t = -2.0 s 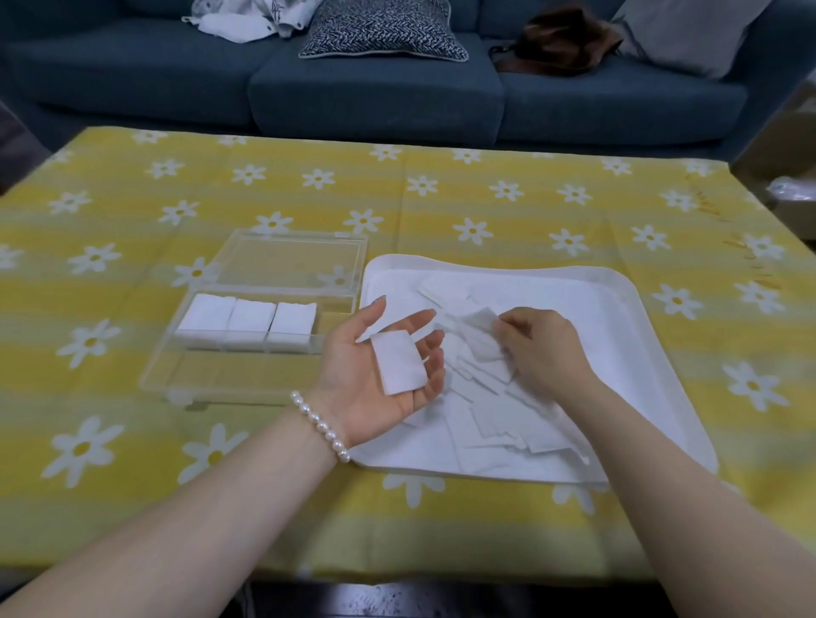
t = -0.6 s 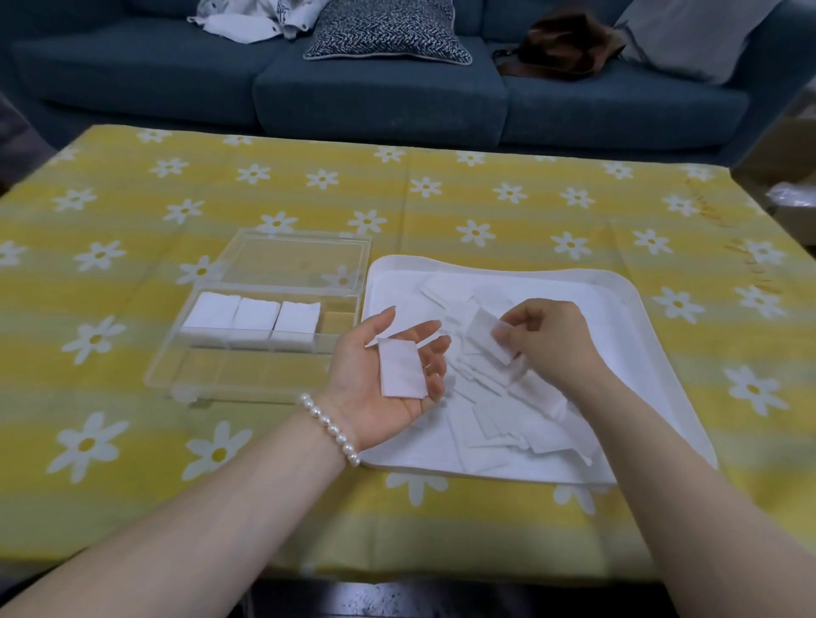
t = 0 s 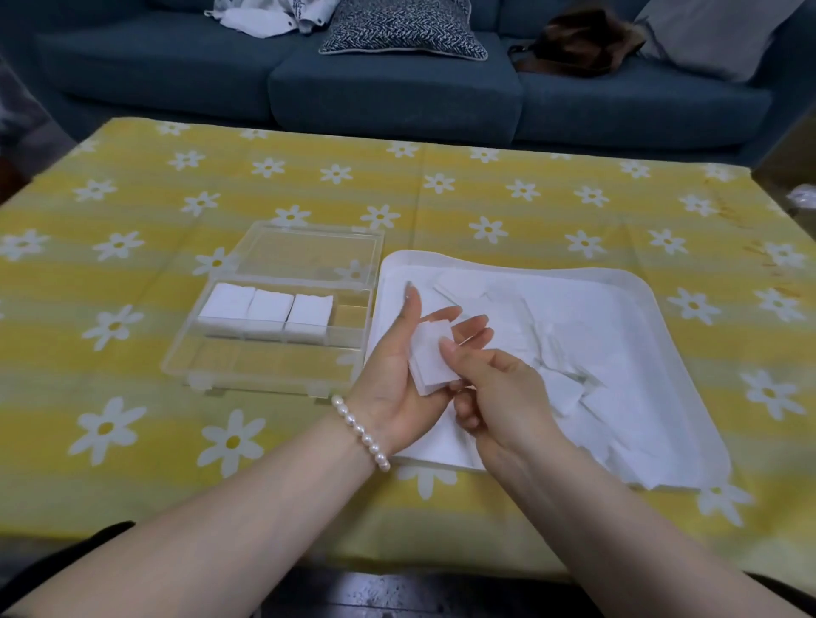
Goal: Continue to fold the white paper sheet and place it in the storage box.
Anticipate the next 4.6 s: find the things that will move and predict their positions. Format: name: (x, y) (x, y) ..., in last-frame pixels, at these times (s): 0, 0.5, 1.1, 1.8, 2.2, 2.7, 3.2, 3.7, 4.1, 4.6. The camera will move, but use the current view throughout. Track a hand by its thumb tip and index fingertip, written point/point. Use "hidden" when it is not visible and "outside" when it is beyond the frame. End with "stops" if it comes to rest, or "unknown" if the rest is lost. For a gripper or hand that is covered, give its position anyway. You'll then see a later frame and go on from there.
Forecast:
stack of white paper sheets: (431, 361) (412, 341) (419, 356) (422, 359) (420, 360) (422, 350) (422, 356) (436, 372) (442, 373) (443, 379)
white paper sheet: hidden hidden hidden (504, 381) (499, 383) (531, 286) (440, 369) (447, 386) (455, 380) (448, 384)
left hand: (415, 286)/(463, 312) (426, 289)/(437, 285) (439, 326)/(451, 310) (440, 328)/(456, 319) (440, 328)/(456, 320) (430, 295)/(451, 310) (431, 289)/(454, 308) (420, 294)/(466, 317) (426, 298)/(486, 322) (424, 292)/(467, 322)
right hand: (439, 343)/(461, 369) (548, 394)/(561, 378) (544, 402)/(503, 365) (498, 409)/(507, 372) (507, 382)/(509, 389) (526, 288)/(524, 297) (426, 342)/(448, 353) (455, 458)/(451, 369) (433, 424)/(436, 335) (437, 452)/(434, 348)

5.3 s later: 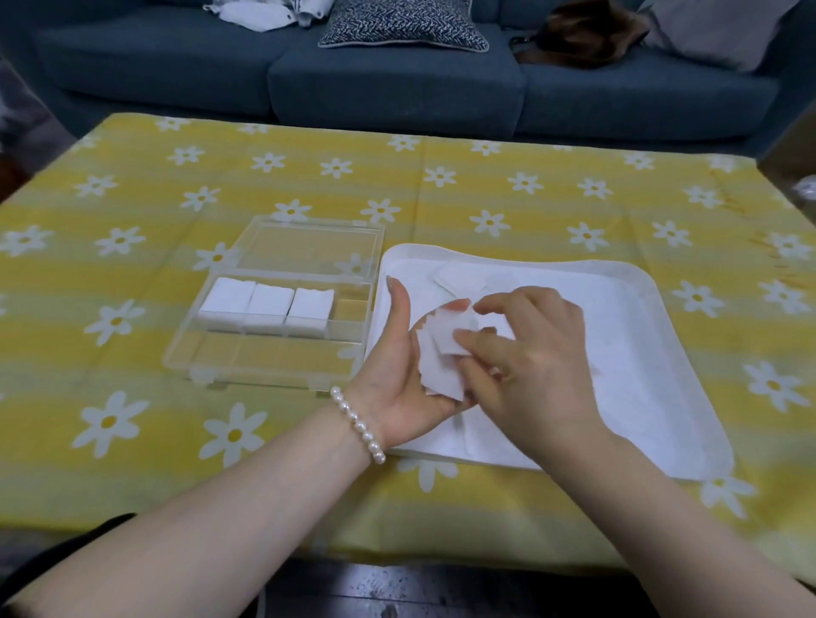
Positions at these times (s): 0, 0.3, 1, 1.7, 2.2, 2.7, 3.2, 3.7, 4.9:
stack of white paper sheets: (441, 362) (441, 360) (458, 390) (454, 384) (460, 380) (471, 361) (467, 370) (476, 364) (366, 299)
left hand: (393, 273)/(476, 297) (424, 275)/(483, 298) (487, 325)/(524, 350) (467, 304)/(512, 342) (421, 295)/(513, 339) (481, 318)/(519, 316) (478, 325)/(514, 319) (452, 286)/(521, 322) (360, 255)/(392, 270)
right hand: (468, 341)/(463, 337) (415, 412)/(445, 340) (428, 440)/(428, 306) (427, 434)/(430, 290) (451, 423)/(433, 315) (455, 404)/(454, 285) (449, 415)/(443, 290) (457, 415)/(455, 282) (509, 367)/(474, 382)

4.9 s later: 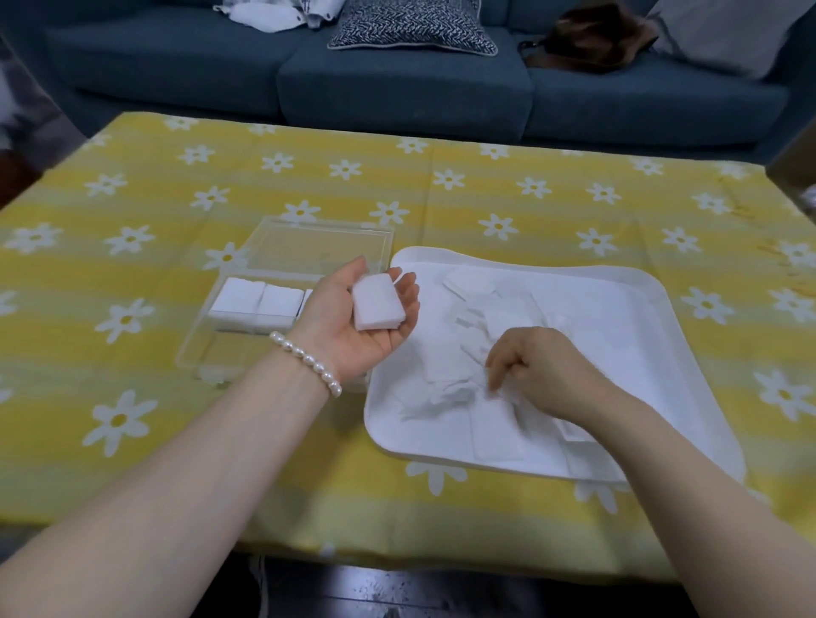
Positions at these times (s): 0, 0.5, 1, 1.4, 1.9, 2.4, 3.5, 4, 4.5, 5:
stack of white paper sheets: (377, 302) (379, 307) (381, 313) (432, 354) (432, 355) (434, 366) (453, 369) (454, 367) (449, 368) (460, 378)
white paper sheet: (449, 361) (441, 362) (475, 349) (471, 303) (457, 311) (451, 325) (458, 356) (455, 360) hidden hidden
left hand: (373, 257)/(404, 273) (373, 265)/(404, 279) (374, 271)/(407, 284) (443, 292)/(460, 325) (440, 290)/(475, 317) (454, 338)/(480, 327) (433, 295)/(505, 340) (449, 299)/(495, 342) (445, 297)/(495, 333) (455, 304)/(510, 358)
right hand: (519, 372)/(484, 387) (458, 392)/(463, 385) (487, 337)/(483, 344) (493, 299)/(494, 311) (474, 308)/(475, 318) (539, 279)/(543, 279) (465, 334)/(473, 336) (459, 339)/(458, 320) (462, 339)/(469, 335) (466, 346)/(473, 345)

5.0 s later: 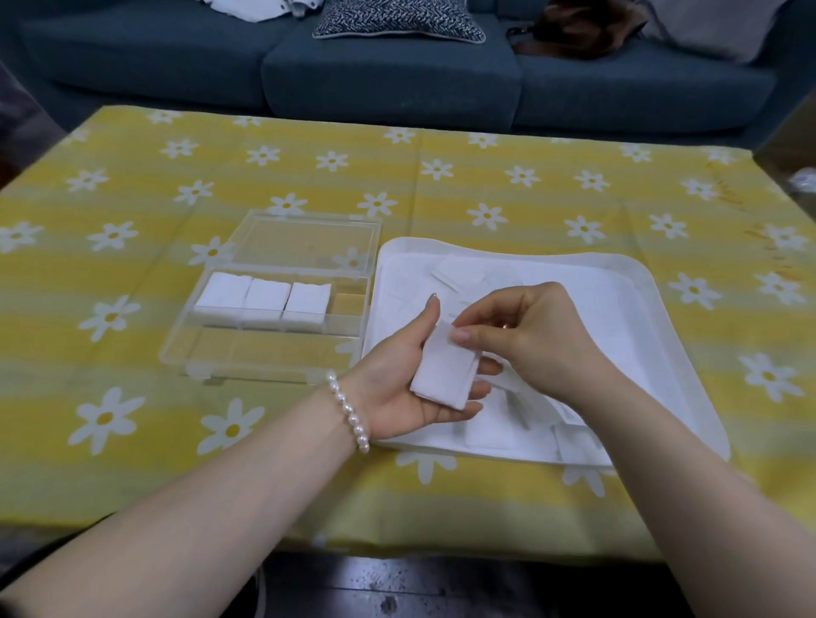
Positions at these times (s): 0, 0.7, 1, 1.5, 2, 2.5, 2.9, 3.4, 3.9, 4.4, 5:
stack of white paper sheets: (446, 367) (445, 375) (407, 332) (371, 304) (380, 304) (379, 303) (414, 310) (433, 338) (433, 342) (445, 337) (450, 342)
white paper sheet: hidden hidden (431, 397) (431, 397) (413, 396) (414, 396) (476, 307) (437, 341) (431, 346) hidden hidden
left hand: (440, 293)/(496, 346) (479, 326)/(497, 343) (430, 308)/(454, 313) (381, 286)/(389, 287) (391, 288)/(400, 285) (389, 288)/(402, 285) (422, 294)/(430, 274) (426, 282)/(457, 287) (430, 282)/(458, 292) (431, 286)/(475, 296) (461, 291)/(492, 301)
right hand: (452, 335)/(457, 333) (456, 338)/(450, 327) (517, 310)/(514, 309) (443, 355)/(442, 347) (420, 386)/(379, 353) (435, 396)/(424, 379) (469, 284)/(471, 284) (425, 306)/(434, 333) (422, 415)/(423, 269) (428, 377)/(428, 259) (435, 379)/(423, 270)

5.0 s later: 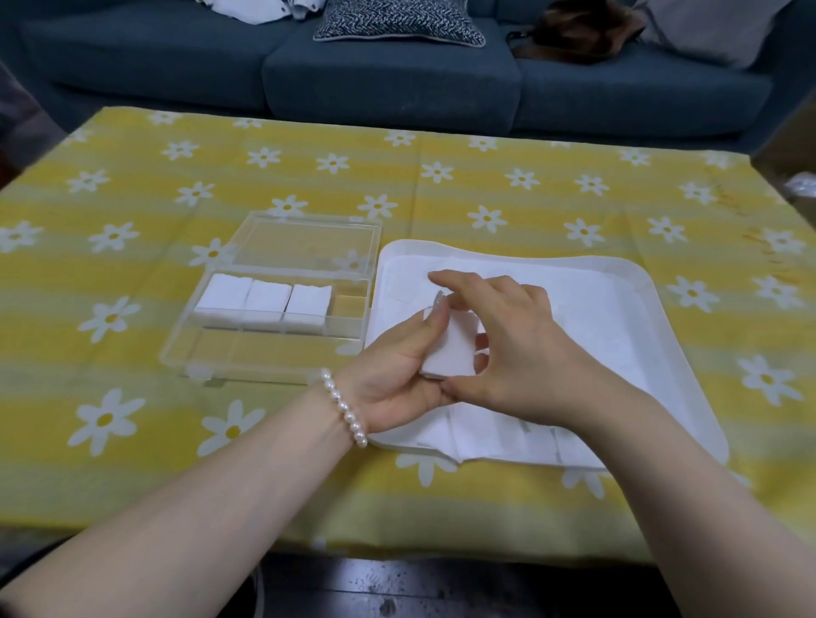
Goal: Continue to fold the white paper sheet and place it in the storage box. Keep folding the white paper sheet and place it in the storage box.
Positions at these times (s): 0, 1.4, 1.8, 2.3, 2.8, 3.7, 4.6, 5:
stack of white paper sheets: (451, 344) (430, 345) (450, 353) (451, 347) (408, 322) (343, 306) stops
white paper sheet: hidden (490, 335) (456, 348) (452, 343) hidden hidden hidden hidden
left hand: (463, 293)/(492, 303) (442, 340)/(452, 331) (451, 349)/(482, 329) (457, 308)/(483, 329) (416, 331)/(423, 322) (314, 297)/(327, 292) (347, 287)/(357, 275) (490, 449)/(483, 374)
right hand: (435, 381)/(425, 272) (508, 323)/(499, 288) (468, 337)/(466, 291) (462, 330)/(458, 285) (423, 325)/(420, 286) (346, 300)/(347, 285) (461, 290)/(459, 294) (526, 408)/(501, 374)

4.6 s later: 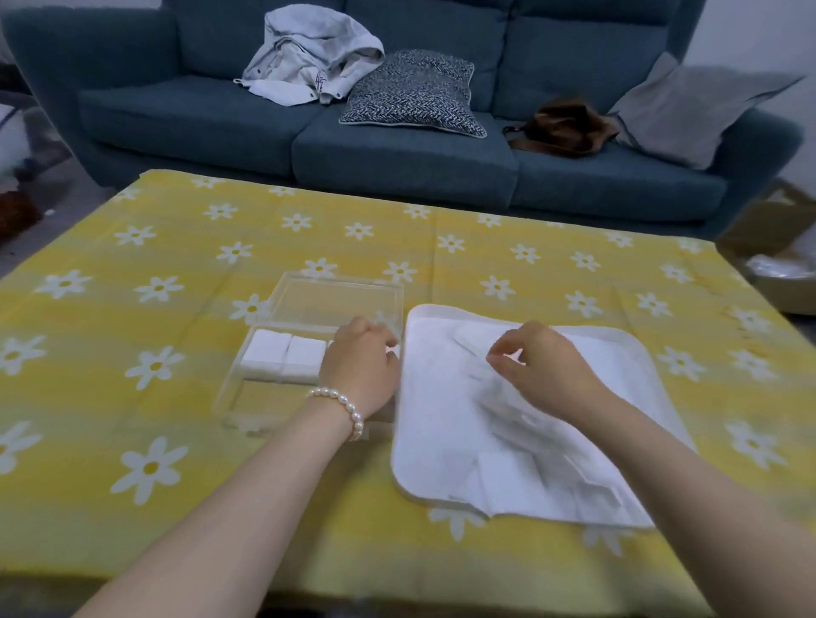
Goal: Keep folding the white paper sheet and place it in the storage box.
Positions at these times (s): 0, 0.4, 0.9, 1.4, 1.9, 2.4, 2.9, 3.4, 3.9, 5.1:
small bunch of white paper sheets: hidden hidden hidden (533, 381) (495, 377) (492, 399) (484, 398) (501, 390) (476, 414) (484, 414)
left hand: (385, 346)/(392, 335) (517, 504)/(506, 432) (467, 434)/(476, 412) (473, 407)/(487, 397) (482, 391)/(485, 390) (477, 400)/(504, 374) (468, 370)/(492, 369) (461, 382)/(471, 363) (451, 359)/(498, 380) (476, 370)/(521, 385)
right hand: (490, 354)/(486, 357) (547, 466)/(522, 432) (558, 482)/(568, 435) (545, 403)/(540, 392) (508, 384)/(516, 385) (487, 409)/(503, 395) (487, 404)/(520, 377) (504, 387)/(524, 360) (470, 450)/(485, 377) (467, 454)/(473, 368)

